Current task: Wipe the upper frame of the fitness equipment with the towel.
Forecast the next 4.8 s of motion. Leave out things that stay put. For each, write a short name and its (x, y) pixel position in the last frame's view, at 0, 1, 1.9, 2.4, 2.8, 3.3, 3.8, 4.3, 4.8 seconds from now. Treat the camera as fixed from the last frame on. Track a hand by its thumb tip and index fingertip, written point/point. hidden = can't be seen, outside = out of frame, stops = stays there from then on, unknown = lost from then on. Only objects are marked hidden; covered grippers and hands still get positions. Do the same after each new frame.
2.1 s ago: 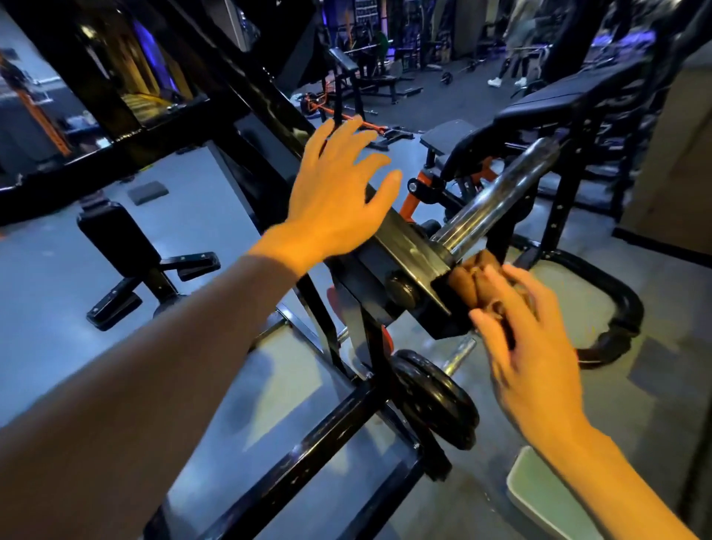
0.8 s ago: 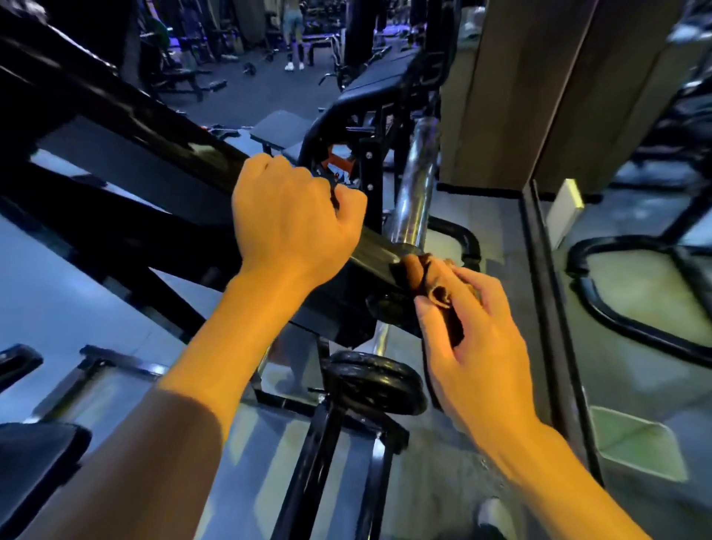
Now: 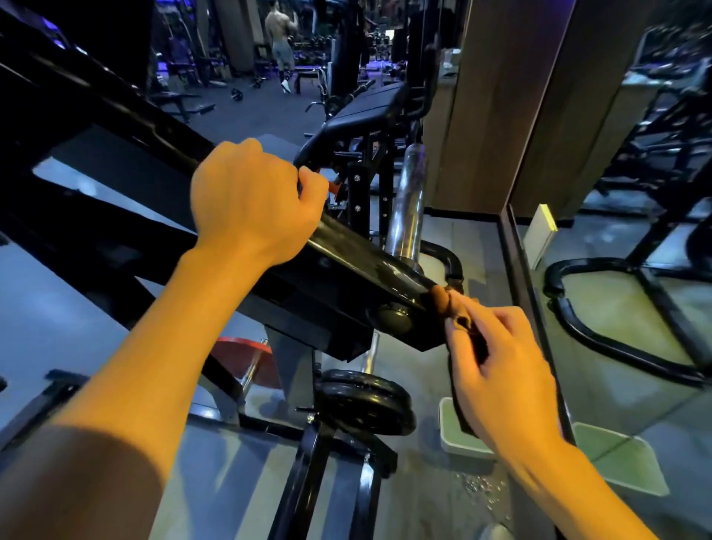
brown towel: (456, 317) (424, 292) (434, 301) (445, 313) (443, 308) (421, 290) (425, 293) (404, 280) (379, 267)
left hand: (300, 159)/(270, 213) (292, 165)/(270, 215) stops
right hand: (451, 322)/(447, 290) (422, 293)/(412, 266) (433, 305)/(423, 275) (439, 322)/(433, 287) (437, 320)/(431, 281) (420, 301)/(411, 266) (425, 306)/(416, 268) (405, 285)/(398, 248) (378, 272)/(370, 234)

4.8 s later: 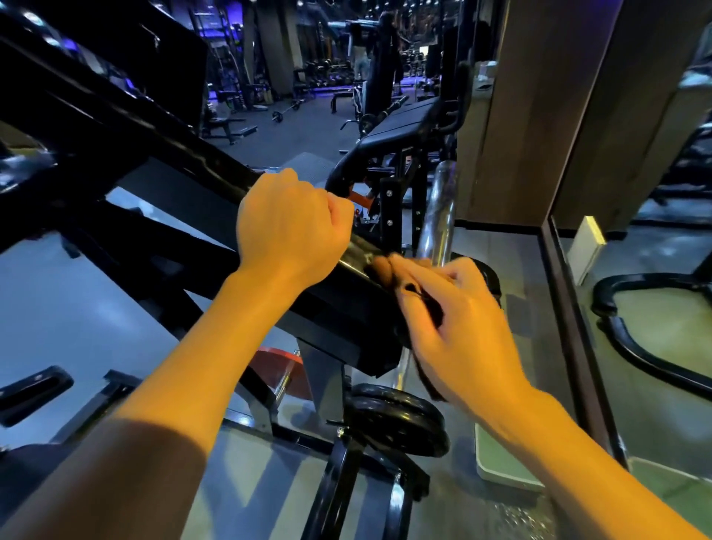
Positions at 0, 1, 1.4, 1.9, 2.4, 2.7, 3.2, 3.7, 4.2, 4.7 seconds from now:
brown towel: (406, 285) (425, 295) (411, 286) (420, 294) (448, 304) (412, 288) (413, 290) (510, 336) (389, 263) (374, 255)
right hand: (405, 291)/(398, 253) (422, 303)/(411, 268) (408, 293)/(396, 271) (425, 288)/(422, 278) (451, 305)/(437, 283) (414, 299)/(407, 266) (400, 315)/(407, 265) (531, 302)/(506, 306) (408, 252)/(400, 278) (387, 248)/(385, 253)

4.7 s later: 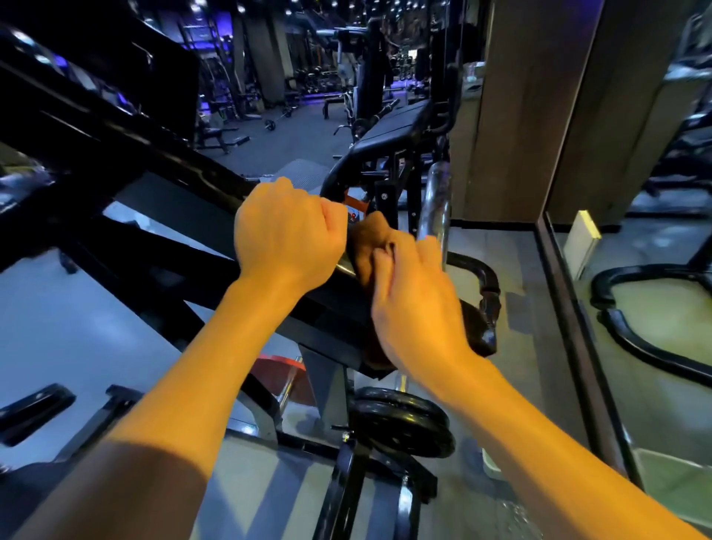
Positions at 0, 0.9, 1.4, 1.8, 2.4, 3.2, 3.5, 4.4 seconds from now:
brown towel: (370, 258) (381, 263) (402, 267) (459, 297) (464, 295) (374, 259) (436, 251) (427, 295)
left hand: (316, 196)/(300, 241) (318, 196)/(302, 242) (316, 194)/(302, 240) (315, 193)/(302, 240) (317, 192)/(302, 240) (313, 202)/(299, 241) (310, 198)/(292, 242) (235, 146)/(243, 170)
right hand: (383, 251)/(382, 256) (393, 218)/(379, 216) (415, 226)/(405, 217) (470, 256)/(464, 240) (462, 259)/(460, 242) (376, 216)/(368, 210) (455, 212)/(441, 207) (422, 306)/(427, 267)

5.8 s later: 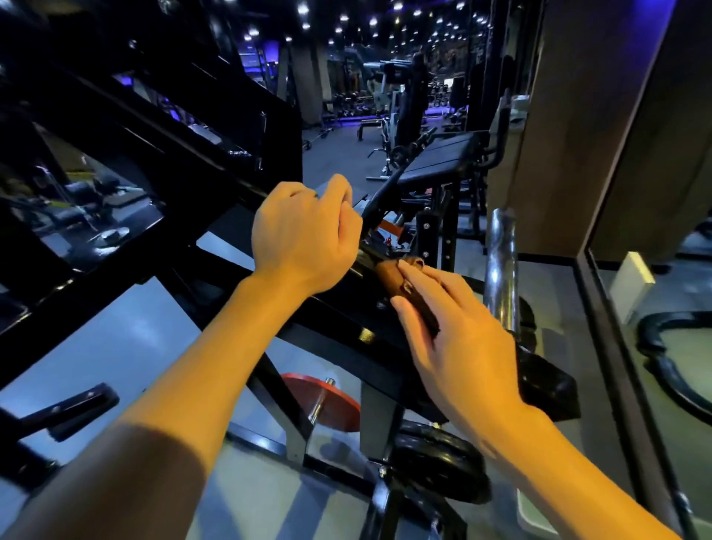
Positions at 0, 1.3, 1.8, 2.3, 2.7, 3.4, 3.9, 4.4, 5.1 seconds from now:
brown towel: (404, 284) (397, 273) (372, 262) (349, 246) (376, 269) (347, 243) (354, 245) (382, 264) (406, 279)
left hand: (343, 196)/(341, 210) (260, 142)/(247, 178) (247, 144)/(246, 183) (248, 144)/(250, 186) (251, 146)/(251, 187) (246, 149)/(255, 183) (247, 147)/(257, 174) (259, 141)/(271, 141) (330, 188)/(323, 234)
right hand: (402, 302)/(408, 265) (387, 281)/(389, 256) (363, 269)/(364, 243) (339, 257)/(342, 231) (362, 287)/(363, 254) (341, 252)/(344, 228) (346, 256)/(349, 234) (376, 274)/(377, 246) (400, 295)/(401, 256)

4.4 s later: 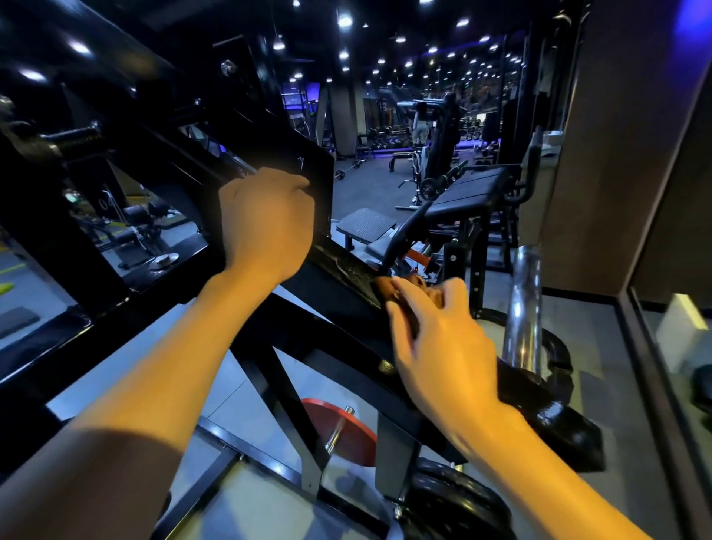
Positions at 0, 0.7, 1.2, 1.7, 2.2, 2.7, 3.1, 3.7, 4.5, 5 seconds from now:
brown towel: (400, 297) (423, 313) (438, 322) (557, 426) (590, 422) (581, 426) (607, 441) (573, 434) (531, 413) (516, 337)
left hand: (295, 185)/(306, 183) (356, 226)/(348, 266) (365, 216)/(352, 267) (411, 305)/(425, 304) (549, 375)/(552, 386) (526, 353)/(530, 349) (561, 389)/(563, 388) (528, 401)/(522, 381) (527, 385)/(534, 394) (385, 356)/(370, 329)
right hand: (393, 307)/(397, 280) (416, 329)/(418, 291) (431, 336)/(435, 299) (547, 370)/(530, 356) (609, 361)/(567, 347) (625, 401)/(589, 389) (627, 378)/(631, 377) (617, 401)/(585, 368) (549, 443)/(542, 383) (537, 371)/(531, 312)

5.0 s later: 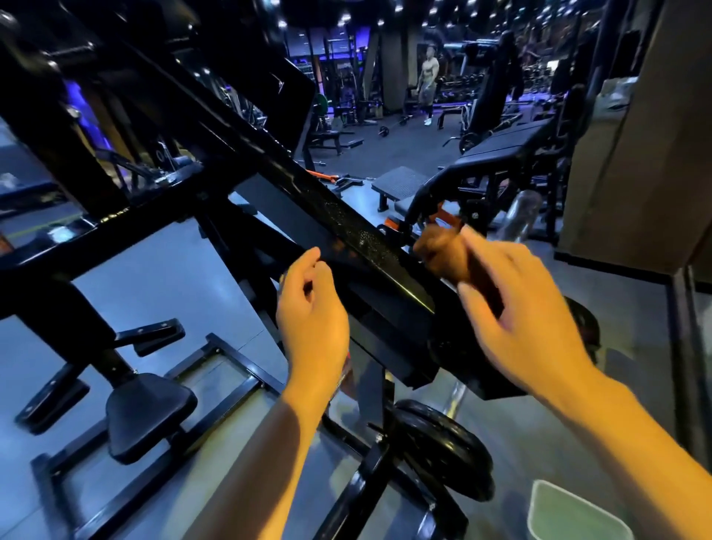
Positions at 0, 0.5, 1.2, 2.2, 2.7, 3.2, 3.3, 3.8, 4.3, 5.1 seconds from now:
brown towel: (448, 256) (338, 218) (363, 252) (361, 249) (344, 235) (343, 239) (392, 274) (399, 281) (369, 259) (394, 276)
left hand: (319, 263)/(314, 241) (288, 236)/(284, 210) (259, 233)/(262, 208) (280, 227)/(275, 204) (284, 240)/(275, 208) (281, 234)/(277, 210) (295, 236)/(285, 214) (344, 258)/(317, 235) (342, 267)/(325, 247) (306, 248)/(290, 224)
right hand: (462, 288)/(468, 234) (349, 244)/(352, 204) (374, 291)/(381, 245) (351, 265)/(371, 223) (338, 252)/(355, 213) (341, 266)/(357, 213) (383, 297)/(401, 245) (400, 307)/(416, 256) (373, 280)/(387, 231) (394, 299)/(409, 244)

